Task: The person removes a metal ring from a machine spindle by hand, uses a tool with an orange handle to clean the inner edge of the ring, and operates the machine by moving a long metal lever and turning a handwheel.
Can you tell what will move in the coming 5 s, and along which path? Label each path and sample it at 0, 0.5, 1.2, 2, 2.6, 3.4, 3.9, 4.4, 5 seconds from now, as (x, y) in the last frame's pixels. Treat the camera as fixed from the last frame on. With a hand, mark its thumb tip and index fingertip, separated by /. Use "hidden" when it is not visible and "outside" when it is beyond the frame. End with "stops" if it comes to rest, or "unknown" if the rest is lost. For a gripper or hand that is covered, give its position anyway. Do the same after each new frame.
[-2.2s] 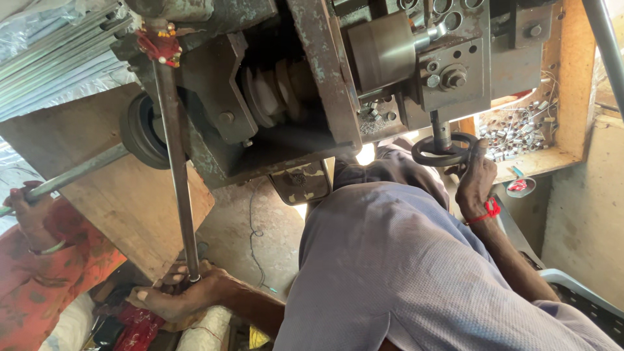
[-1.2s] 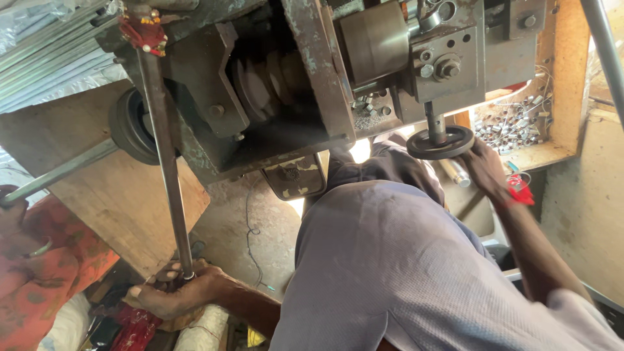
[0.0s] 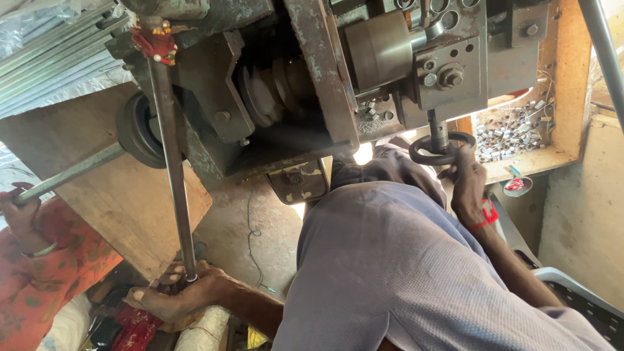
left hand: (131, 290)/(141, 279) (133, 292)/(157, 280) (134, 293)/(160, 282) (131, 292)/(157, 284) (134, 294)/(165, 284) (128, 296)/(162, 289) (172, 259)/(137, 289) (136, 296)/(161, 274) (133, 293)/(165, 282)
right hand: (466, 149)/(447, 167) (495, 137)/(467, 166) (456, 166)/(442, 167) (434, 150)/(432, 143) (494, 139)/(467, 166) (456, 163)/(444, 162) (423, 155)/(415, 151) (424, 175)/(419, 170) (496, 138)/(468, 166)

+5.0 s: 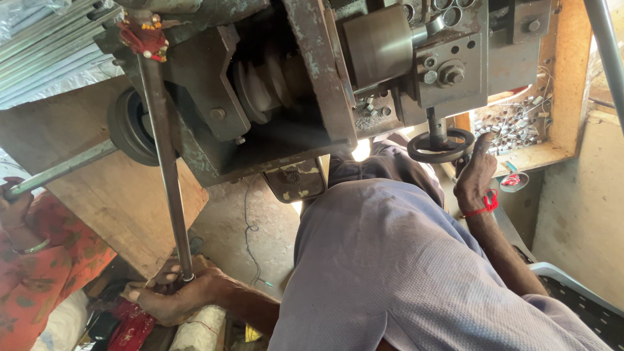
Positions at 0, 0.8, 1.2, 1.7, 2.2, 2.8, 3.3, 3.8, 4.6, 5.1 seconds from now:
left hand: (128, 294)/(160, 282) (127, 293)/(156, 284) (140, 294)/(126, 277) (123, 296)/(151, 290) (137, 295)/(169, 284) (170, 269)/(143, 291) (183, 259)/(138, 293) (134, 294)/(158, 283) (135, 295)/(166, 284) (136, 295)/(156, 281)
right hand: (495, 134)/(467, 163) (448, 166)/(438, 164) (432, 153)/(423, 149) (418, 158)/(416, 154) (495, 135)/(463, 161) (411, 160)/(414, 157) (415, 159)/(409, 154) (452, 167)/(443, 166) (499, 139)/(471, 166) (415, 160)/(415, 166)

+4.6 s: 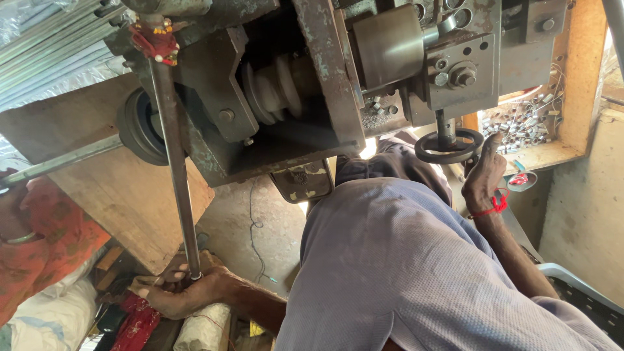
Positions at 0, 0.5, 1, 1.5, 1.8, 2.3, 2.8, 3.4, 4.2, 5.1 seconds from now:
black handwheel: (449, 145) (449, 142) (446, 144) (445, 143) (444, 143) (436, 142) (442, 149) (445, 149) (448, 144) (444, 148)
left hand: (138, 293)/(169, 282) (139, 293)/(158, 279) (143, 297)/(124, 276) (152, 283)/(114, 291) (148, 287)/(129, 278) (165, 291)/(177, 272) (143, 298)/(133, 285) (138, 297)/(162, 284) (178, 267)/(146, 292) (136, 294)/(164, 285)
right hand: (504, 136)/(476, 164) (419, 158)/(418, 164) (425, 152)/(416, 148) (461, 158)/(442, 166) (457, 165)/(442, 169) (437, 152)/(429, 140) (420, 155)/(419, 147) (420, 167)/(420, 169) (505, 136)/(470, 163) (453, 173)/(439, 162)

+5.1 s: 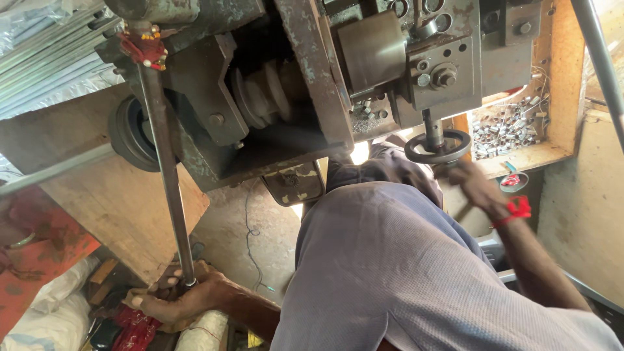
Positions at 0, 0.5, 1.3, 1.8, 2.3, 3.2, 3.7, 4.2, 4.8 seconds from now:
left hand: (131, 296)/(159, 287) (159, 285)/(120, 300) (170, 268)/(137, 290) (144, 301)/(161, 280) (174, 261)/(139, 295) (140, 298)/(153, 277) (138, 300)/(162, 283) (172, 264)/(134, 298) (162, 273)/(132, 292)
right hand: (447, 171)/(433, 161) (419, 156)/(417, 150) (489, 140)/(456, 153) (501, 128)/(470, 160) (449, 145)/(443, 147) (455, 145)/(447, 153) (484, 135)/(453, 156) (493, 133)/(462, 162) (446, 163)/(434, 165)

